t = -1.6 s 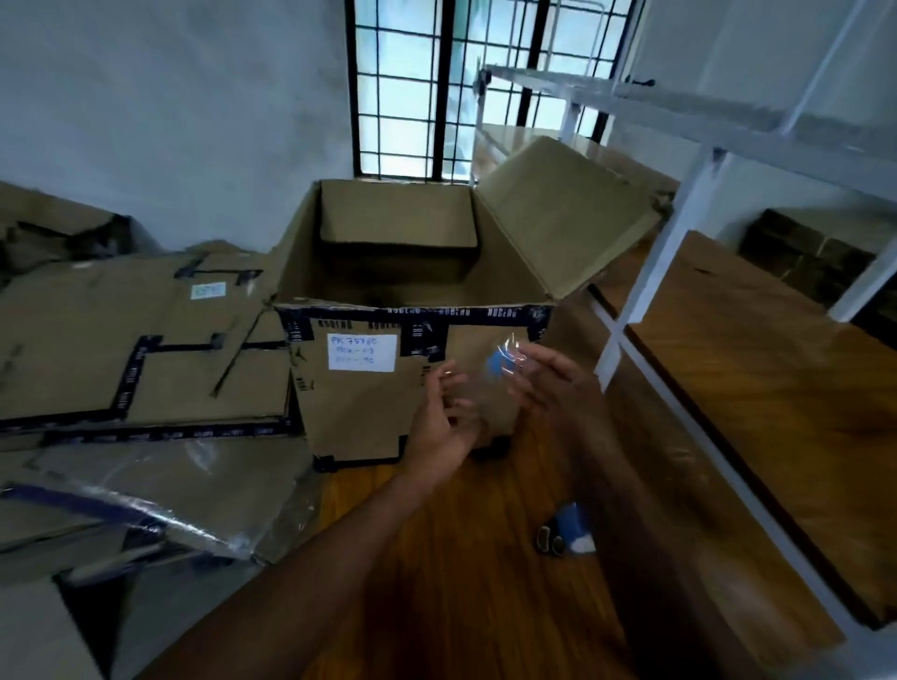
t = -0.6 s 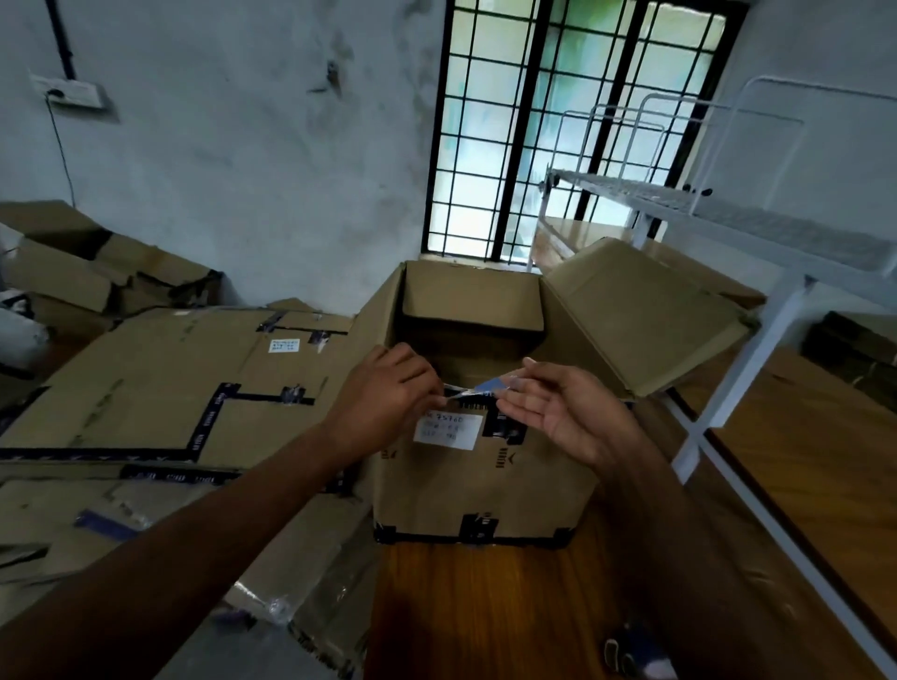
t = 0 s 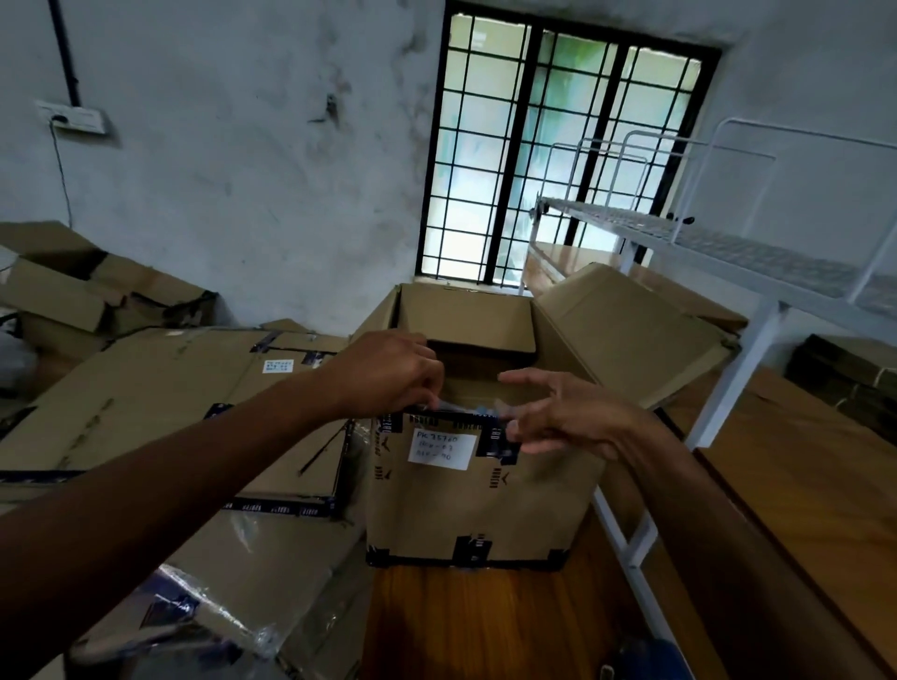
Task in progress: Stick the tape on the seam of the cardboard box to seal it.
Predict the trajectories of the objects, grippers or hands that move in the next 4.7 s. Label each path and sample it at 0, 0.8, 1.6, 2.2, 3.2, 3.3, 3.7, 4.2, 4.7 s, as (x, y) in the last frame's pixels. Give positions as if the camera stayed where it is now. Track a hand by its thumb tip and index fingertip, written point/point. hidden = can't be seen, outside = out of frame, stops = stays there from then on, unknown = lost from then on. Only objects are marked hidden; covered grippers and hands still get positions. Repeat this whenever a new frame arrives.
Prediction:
strip of clear tape with blue print: (471, 409) (463, 391) (435, 383) (434, 403) (439, 408) stops
left hand: (443, 402)/(435, 394) (436, 378)/(430, 372) (415, 375)/(409, 367) (407, 393)/(407, 392) (407, 397)/(405, 397) (405, 398)/(404, 398) (407, 402)/(404, 401) (408, 398)/(406, 395) (405, 407)/(405, 405)
right hand: (512, 432)/(499, 384) (490, 389)/(495, 387) (465, 393)/(471, 387) (461, 403)/(461, 404) (475, 412)/(470, 410) (474, 412)/(469, 412) (458, 421)/(460, 410) (465, 404)/(462, 406) (468, 415)/(469, 413)

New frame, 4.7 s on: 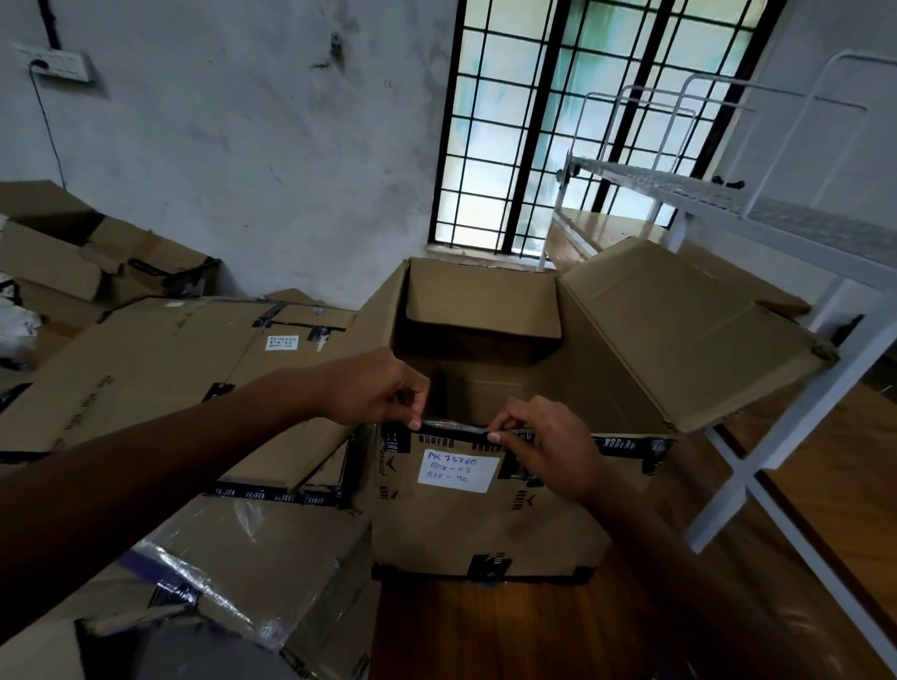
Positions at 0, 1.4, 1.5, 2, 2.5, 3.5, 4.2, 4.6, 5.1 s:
left hand: (417, 422)/(418, 419) (403, 437)/(423, 423) (403, 438)/(421, 425) (405, 442)/(420, 427) (394, 443)/(420, 423) (429, 417)/(424, 422) (419, 435)/(422, 430) (412, 431)/(421, 427) (419, 423)/(423, 424)
right hand: (494, 433)/(495, 431) (490, 456)/(496, 428) (489, 450)/(492, 427) (491, 447)/(496, 423) (491, 446)/(502, 435) (435, 420)/(440, 418) (454, 439)/(443, 427) (460, 441)/(448, 432) (455, 429)/(450, 427)

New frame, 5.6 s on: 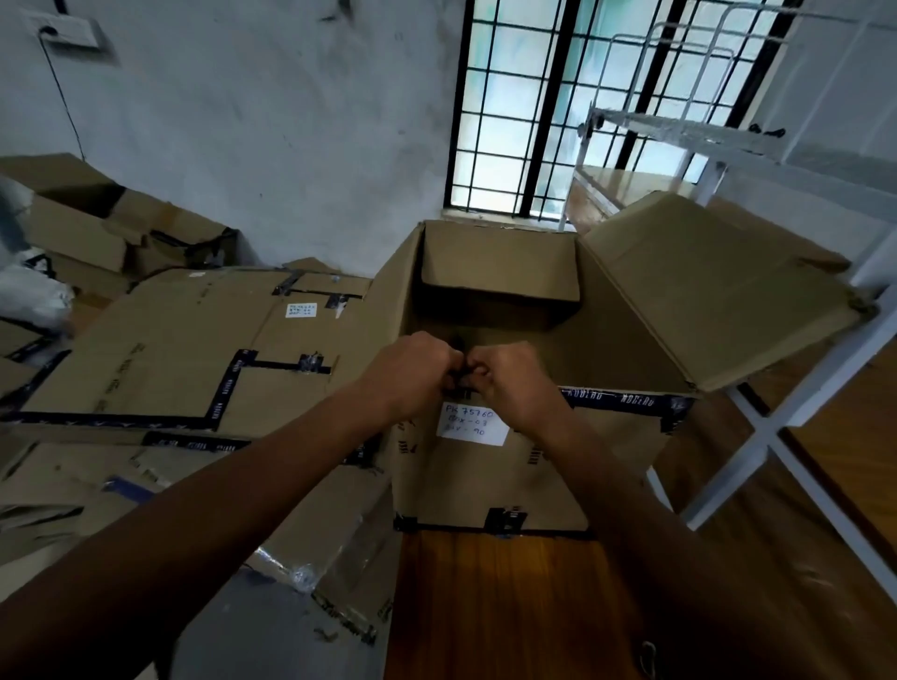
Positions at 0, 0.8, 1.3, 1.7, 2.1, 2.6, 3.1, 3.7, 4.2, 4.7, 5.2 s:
left hand: (451, 374)/(460, 375) (430, 377)/(441, 376) (424, 378)/(431, 376) (458, 381)/(457, 383) (442, 387)/(452, 380) (434, 386)/(446, 377) (423, 380)/(432, 378) (462, 379)/(469, 374) (444, 376)/(454, 381) (434, 378)/(449, 366) (463, 371)/(465, 367)
right hand: (471, 377)/(470, 383) (483, 388)/(480, 385) (497, 388)/(493, 383) (479, 380)/(477, 388) (481, 384)/(474, 389) (498, 391)/(489, 381) (506, 388)/(503, 387) (487, 372)/(478, 378) (480, 378)/(474, 380) (494, 390)/(493, 387) (478, 374)/(477, 380)

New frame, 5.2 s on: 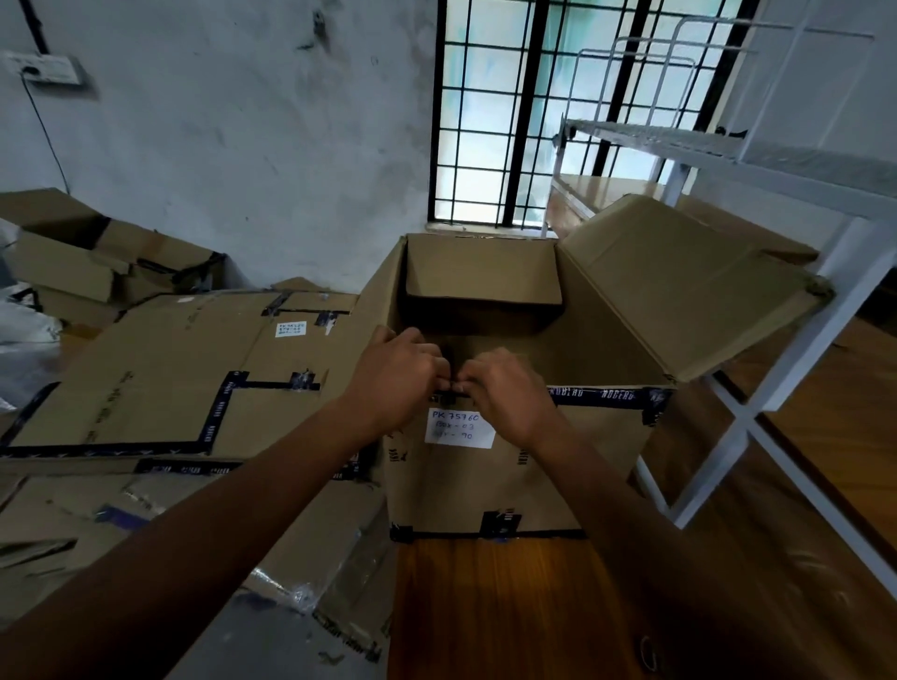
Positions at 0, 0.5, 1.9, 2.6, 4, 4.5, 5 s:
left hand: (446, 375)/(449, 371) (412, 383)/(409, 378) (428, 387)/(427, 380) (451, 379)/(448, 376) (430, 372)/(398, 318) (417, 340)/(406, 338) (421, 338)/(423, 318)
right hand: (460, 378)/(461, 384) (488, 388)/(488, 386) (467, 388)/(467, 387) (461, 381)/(459, 378) (490, 452)/(498, 378) (487, 453)/(499, 376) (503, 453)/(507, 387)

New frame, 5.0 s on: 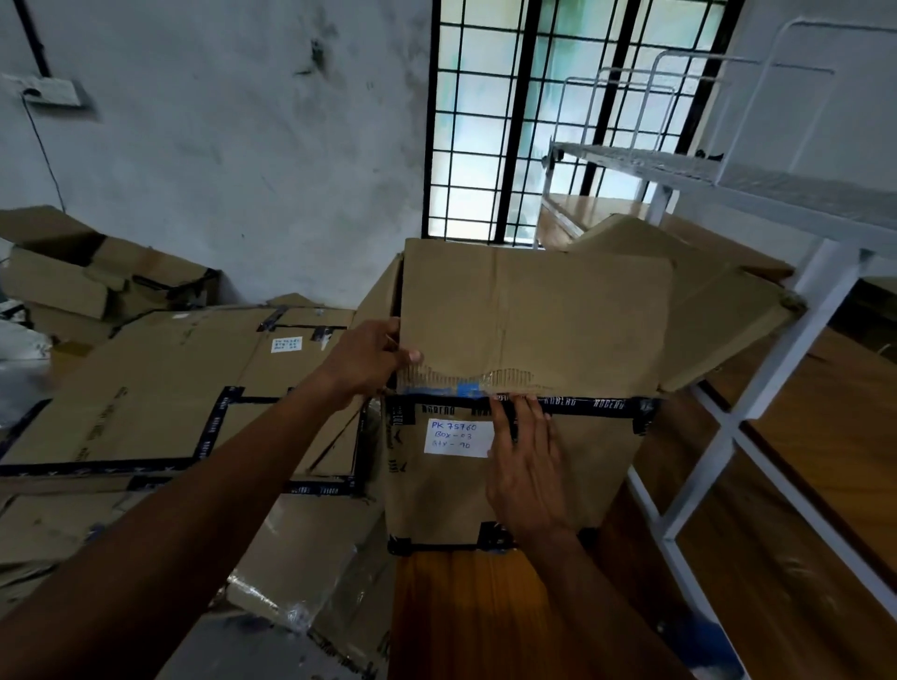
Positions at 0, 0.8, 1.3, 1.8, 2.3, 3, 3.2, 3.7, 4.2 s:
left hand: (420, 351)/(422, 332) (421, 348)/(422, 338) (412, 352)/(413, 344) (377, 381)/(375, 420) (417, 408)/(394, 405) (411, 402)/(399, 364) (399, 397)/(396, 365) stops
right hand: (499, 463)/(503, 398) (500, 464)/(507, 398) (496, 468)/(507, 401) (491, 463)/(505, 398) (494, 471)/(508, 399) (484, 448)/(510, 402) (529, 410)/(577, 378) (614, 380)/(692, 371) (593, 405)/(625, 392)

